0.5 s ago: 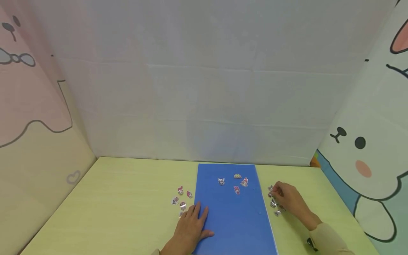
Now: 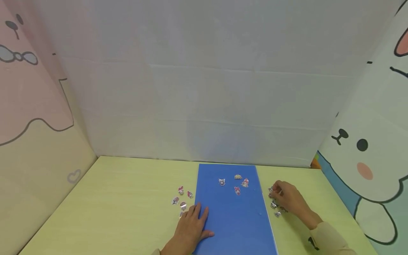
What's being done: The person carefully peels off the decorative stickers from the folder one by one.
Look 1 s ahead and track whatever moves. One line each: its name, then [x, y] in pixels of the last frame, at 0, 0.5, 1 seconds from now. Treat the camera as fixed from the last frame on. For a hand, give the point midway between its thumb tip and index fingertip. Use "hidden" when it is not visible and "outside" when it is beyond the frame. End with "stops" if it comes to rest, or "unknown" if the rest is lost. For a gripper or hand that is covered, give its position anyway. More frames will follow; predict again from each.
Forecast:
right hand: [271, 193] [266, 189] [259, 185]

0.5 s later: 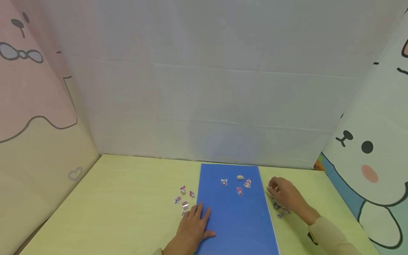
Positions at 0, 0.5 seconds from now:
right hand: [268, 190] [261, 185]

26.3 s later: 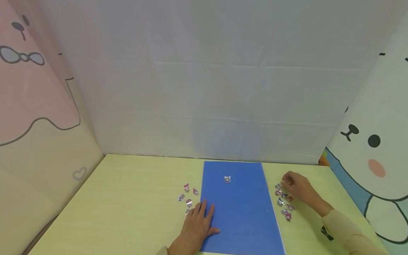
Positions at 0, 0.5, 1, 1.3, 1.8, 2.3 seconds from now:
right hand: [282, 183] [274, 180] [267, 177] [261, 177] [253, 176] unknown

